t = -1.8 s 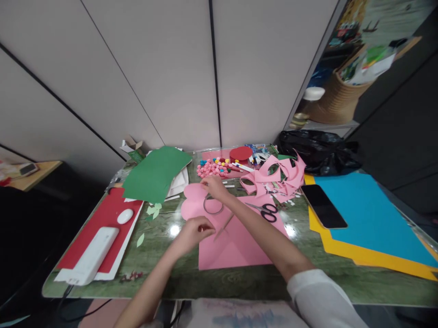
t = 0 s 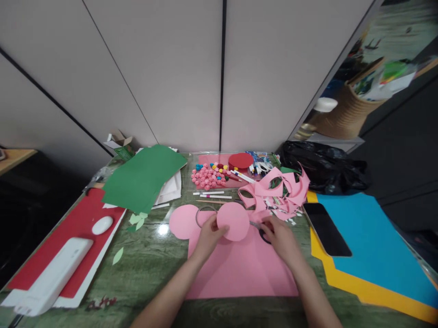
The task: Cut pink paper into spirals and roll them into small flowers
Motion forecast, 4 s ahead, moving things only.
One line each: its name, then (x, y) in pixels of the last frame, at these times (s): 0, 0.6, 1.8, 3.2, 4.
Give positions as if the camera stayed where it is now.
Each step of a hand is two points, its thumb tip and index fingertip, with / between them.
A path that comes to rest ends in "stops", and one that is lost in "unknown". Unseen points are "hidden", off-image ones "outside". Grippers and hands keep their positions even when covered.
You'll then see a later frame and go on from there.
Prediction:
black-handled scissors: (261, 229) (263, 235) (254, 247) (252, 245) (250, 245)
left hand: (229, 226)/(227, 217) (219, 222)/(218, 213) (219, 223)/(218, 212) (220, 221)/(219, 211) (216, 220)/(213, 206)
right hand: (263, 225)/(261, 222) (267, 242)/(265, 239) (255, 248)/(253, 255) (251, 249)/(250, 255) (250, 248)/(252, 258)

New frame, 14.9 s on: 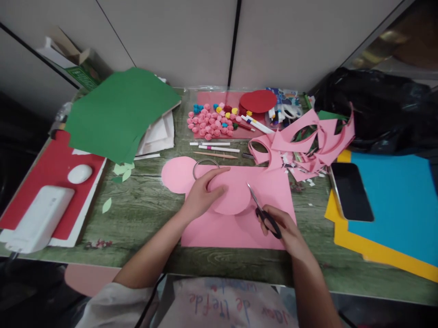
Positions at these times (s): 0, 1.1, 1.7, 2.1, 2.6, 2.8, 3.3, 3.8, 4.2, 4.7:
right hand: (264, 217)/(261, 223) (266, 221)/(264, 226) (269, 224)/(268, 230) (268, 225)/(269, 231) (272, 226)/(271, 232) (269, 223)/(270, 232) (265, 221)/(265, 229) (262, 220)/(263, 228) stops

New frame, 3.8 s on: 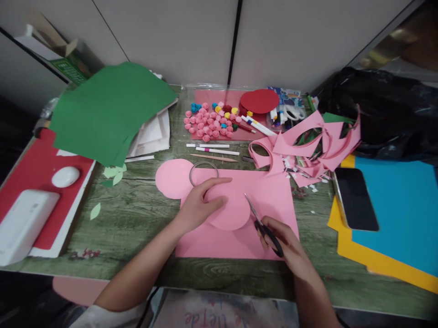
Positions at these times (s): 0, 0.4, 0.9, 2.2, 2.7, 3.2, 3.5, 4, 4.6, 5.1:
left hand: (226, 198)/(230, 181) (224, 196)/(227, 178) (223, 194)/(225, 178) (225, 200)/(227, 176) (223, 197)/(224, 174) (226, 200)/(229, 179) (225, 201)/(230, 179) (226, 200)/(227, 178) (229, 204)/(232, 182) (228, 206)/(233, 183)
right hand: (263, 232)/(264, 240) (262, 231)/(264, 239) (261, 229)/(263, 238) (266, 231)/(265, 237) (265, 230)/(265, 238) (267, 235)/(262, 238) (266, 234)/(263, 239) (266, 234)/(266, 241) (269, 237)/(264, 240) (270, 239)/(267, 244)

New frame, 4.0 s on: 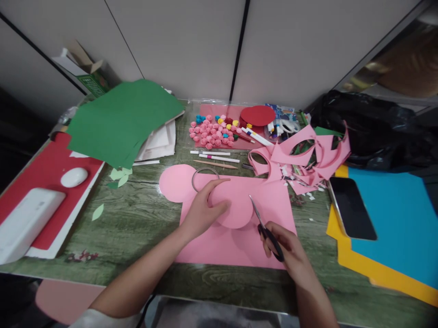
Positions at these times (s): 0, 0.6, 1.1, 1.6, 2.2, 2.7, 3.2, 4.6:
pink paper circle: (231, 204) (234, 209) (234, 211) (231, 210) (233, 214) (232, 212) (229, 207) (231, 210)
left hand: (228, 202)/(228, 181) (230, 206)/(233, 185) (230, 207)/(234, 186) (227, 207)/(232, 184) (231, 210)/(237, 188) (229, 209)/(235, 186) (227, 204)/(230, 181) (230, 207)/(235, 187)
right hand: (266, 236)/(266, 245) (269, 240)/(264, 243) (270, 241)/(267, 247) (272, 243)/(271, 251) (271, 241)/(264, 244) (269, 242)/(267, 248) stops

